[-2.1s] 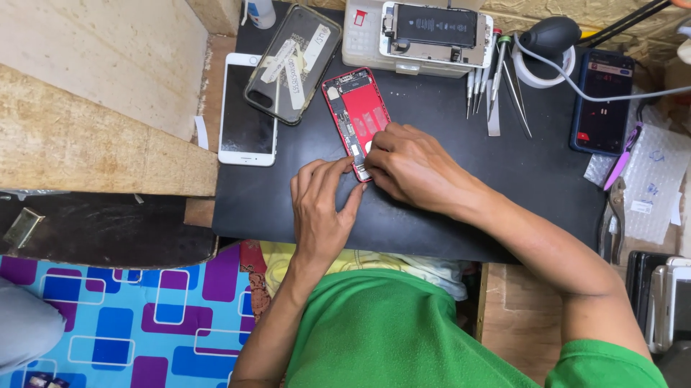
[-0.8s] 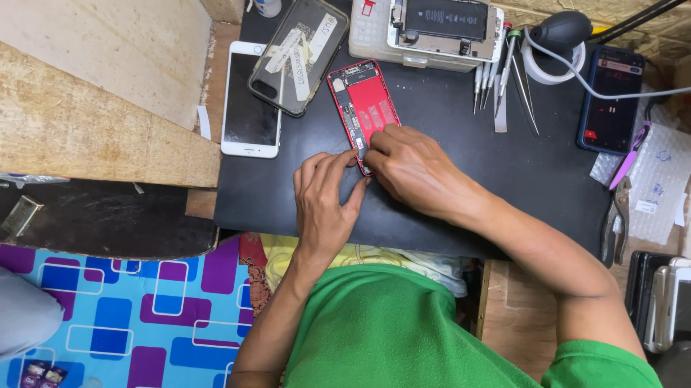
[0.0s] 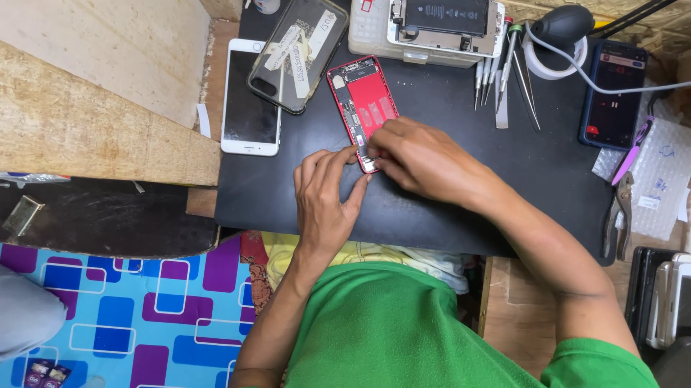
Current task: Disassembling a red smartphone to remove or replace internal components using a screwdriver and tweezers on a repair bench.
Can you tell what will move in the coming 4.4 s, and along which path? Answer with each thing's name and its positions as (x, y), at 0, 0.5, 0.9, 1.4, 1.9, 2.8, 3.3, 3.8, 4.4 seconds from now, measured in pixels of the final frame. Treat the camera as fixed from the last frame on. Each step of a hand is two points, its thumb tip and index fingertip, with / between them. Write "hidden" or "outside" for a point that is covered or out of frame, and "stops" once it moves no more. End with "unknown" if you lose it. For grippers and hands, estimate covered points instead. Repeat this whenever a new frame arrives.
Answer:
left hand: (369, 176)/(356, 149) (369, 176)/(356, 150) (368, 176)/(355, 150) (369, 176)/(356, 150) (369, 176)/(356, 150) (370, 176)/(357, 149) (370, 176)/(357, 150) (370, 176)/(357, 149) (373, 170)/(352, 134)
right hand: (377, 166)/(382, 157) (391, 158)/(398, 153) (385, 161)/(391, 157) (379, 164)/(387, 159) (376, 160)/(386, 158) (383, 164)/(385, 156) (381, 166)/(383, 156) (379, 167)/(380, 162) (399, 132)/(394, 103)

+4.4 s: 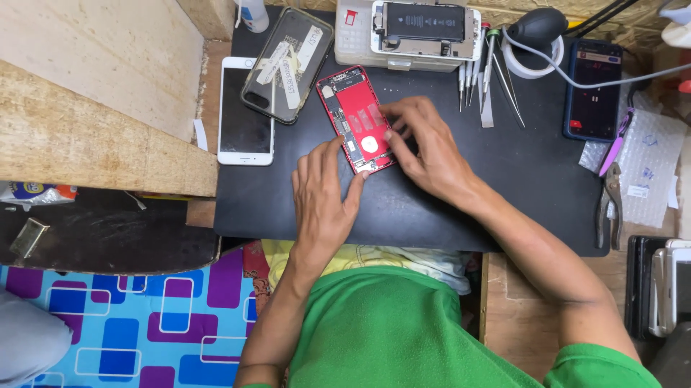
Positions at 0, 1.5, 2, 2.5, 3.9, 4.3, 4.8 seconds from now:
red smartphone housing: (356, 121) (354, 164) (367, 166) (397, 177) (395, 151) (397, 145) (397, 143)
left hand: (365, 172)/(342, 139) (400, 208)/(328, 156) (399, 212)/(339, 151) (369, 233)/(381, 145) (366, 179)/(361, 125) (371, 174)/(364, 122) (370, 172)/(358, 119)
right hand: (388, 135)/(381, 107) (381, 174)/(384, 149) (423, 158)/(423, 137) (420, 189)/(421, 134) (409, 147)/(411, 137) (411, 142)/(411, 135) (405, 139)/(406, 136)

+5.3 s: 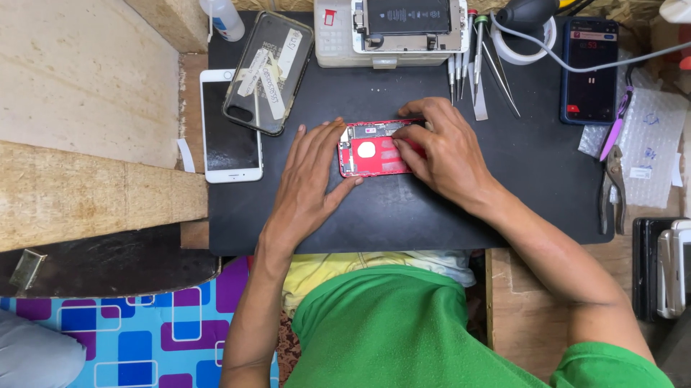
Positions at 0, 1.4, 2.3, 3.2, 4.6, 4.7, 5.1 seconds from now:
blue-capped screwdriver: (459, 70) (459, 70) (459, 70) hidden (503, 66) (484, 74) (451, 84)
right hand: (398, 140)/(400, 138) (392, 140)/(403, 135) (457, 100)/(460, 92) (458, 65)/(472, 68) (493, 96)/(482, 77) (480, 90)/(473, 91) (443, 92)/(449, 83)

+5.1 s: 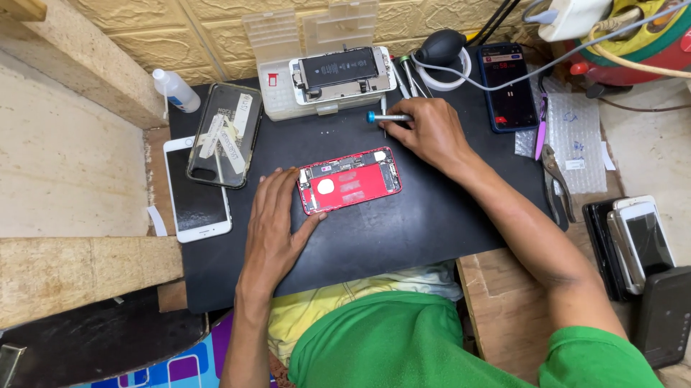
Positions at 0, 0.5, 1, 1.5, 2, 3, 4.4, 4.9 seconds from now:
blue-capped screwdriver: (390, 117) (414, 101) (404, 112) (319, 146) (319, 165) (311, 176) (316, 165) (318, 160)
left hand: (326, 214)/(299, 173) (328, 216)/(301, 174) (323, 212)/(299, 173) (322, 211)/(292, 170) (323, 214)/(295, 172) (323, 214)/(295, 172) (325, 214)/(297, 172) (320, 209)/(305, 185)
right hand: (385, 125)/(389, 116) (411, 106)/(415, 93) (392, 129)/(395, 124) (312, 164)/(324, 115) (314, 181)/(315, 144) (317, 181)/(304, 158) (315, 183)/(315, 139) (316, 178)/(318, 130)

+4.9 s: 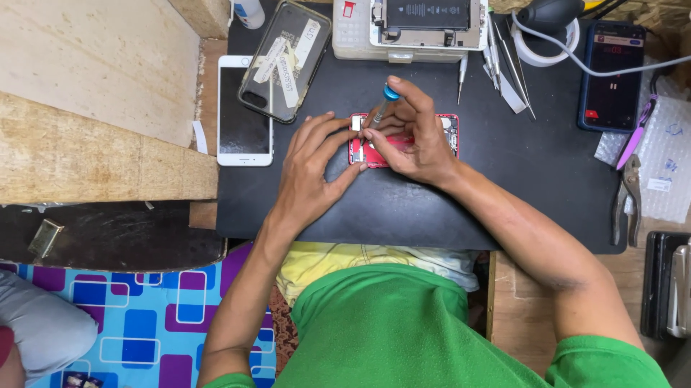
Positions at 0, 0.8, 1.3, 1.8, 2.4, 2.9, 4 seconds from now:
blue-capped screwdriver: (381, 111) (378, 117) (391, 107) (394, 107) (411, 91) (408, 89) (378, 130)
left hand: (367, 165)/(358, 136) (368, 166)/(355, 130) (360, 155)/(357, 143) (357, 147)/(358, 146) (344, 75)/(337, 76) (328, 79)/(326, 80) (361, 96)/(356, 97)
right hand: (371, 130)/(390, 76) (372, 134)/(386, 84) (374, 128)/(409, 73) (373, 130)/(411, 75) (389, 112)/(437, 58) (385, 112)/(427, 59) (367, 149)/(386, 109)

